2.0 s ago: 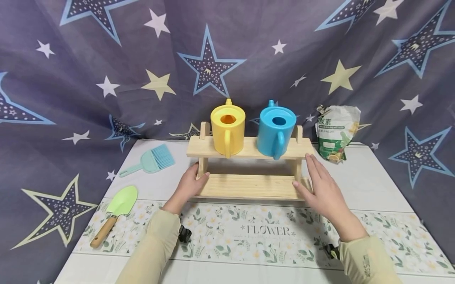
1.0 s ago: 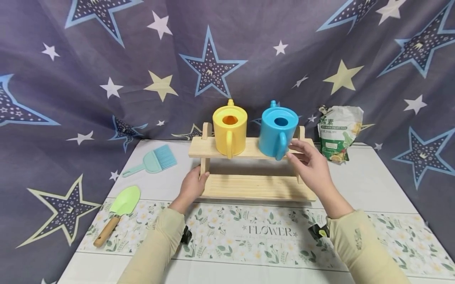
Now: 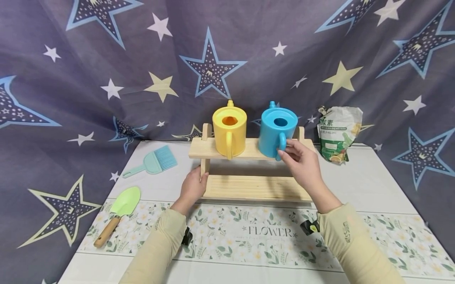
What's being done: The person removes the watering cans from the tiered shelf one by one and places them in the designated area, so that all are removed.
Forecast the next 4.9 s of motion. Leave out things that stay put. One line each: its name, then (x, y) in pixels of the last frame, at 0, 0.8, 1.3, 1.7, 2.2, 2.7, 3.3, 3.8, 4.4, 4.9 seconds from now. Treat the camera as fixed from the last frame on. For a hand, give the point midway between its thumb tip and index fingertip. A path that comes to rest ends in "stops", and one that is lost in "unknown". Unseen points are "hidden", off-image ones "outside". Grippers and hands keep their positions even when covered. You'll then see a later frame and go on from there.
blue watering can: (277, 133) (279, 134) (285, 133) (292, 133) (303, 134) (319, 137) (336, 142) (352, 147) (356, 153) (348, 162)
right hand: (275, 146) (281, 147) (288, 148) (297, 149) (307, 151) (323, 155) (340, 160) (357, 167) (360, 174) (354, 181)

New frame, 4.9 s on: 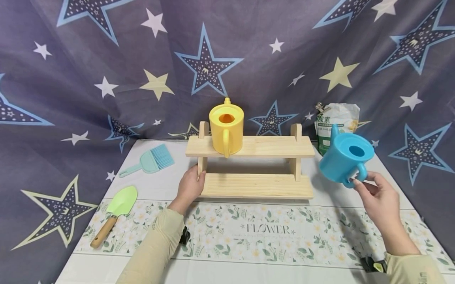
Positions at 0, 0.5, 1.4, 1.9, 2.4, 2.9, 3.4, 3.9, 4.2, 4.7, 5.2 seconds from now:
blue watering can: (346, 159) (338, 168) (336, 175) (335, 177) stops
right hand: (351, 178) (343, 185) (339, 191) (337, 193) (335, 195) (335, 201) (336, 197) (352, 189) (346, 184) (323, 174) (299, 166)

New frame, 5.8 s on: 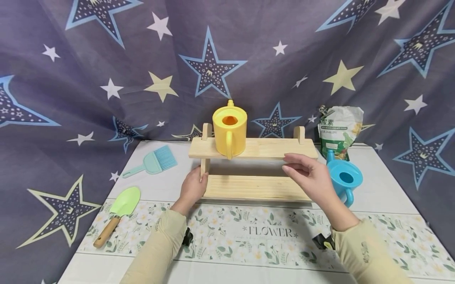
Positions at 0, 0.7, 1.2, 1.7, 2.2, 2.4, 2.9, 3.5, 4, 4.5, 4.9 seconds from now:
right hand: (279, 161) (261, 156) (253, 154) (243, 154) (235, 153) (231, 153) (225, 151) (223, 150) (224, 150) (229, 151) (231, 153)

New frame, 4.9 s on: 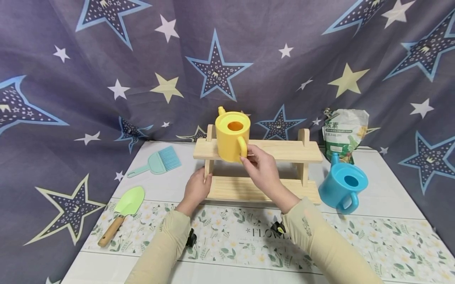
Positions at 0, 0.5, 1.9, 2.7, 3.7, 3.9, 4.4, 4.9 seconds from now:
yellow watering can: (232, 136) (239, 138) (270, 143) (297, 145) (336, 150) (342, 152) (357, 154) (374, 156)
right hand: (236, 154) (242, 155) (273, 163) (301, 167) (342, 172) (347, 174) (363, 176) (381, 177)

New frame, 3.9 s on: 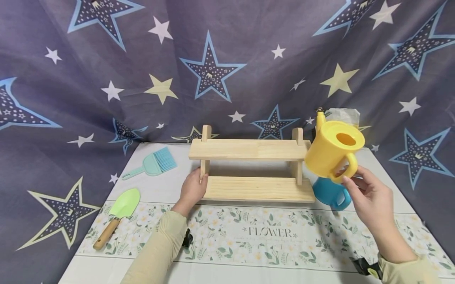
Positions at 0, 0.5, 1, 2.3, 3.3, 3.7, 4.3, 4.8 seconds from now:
yellow watering can: (334, 150) (348, 152) (364, 153) (402, 158) (396, 169) (390, 173) (379, 181) (375, 185)
right hand: (339, 171) (354, 172) (371, 173) (407, 177) (404, 188) (396, 193) (385, 200) (382, 202)

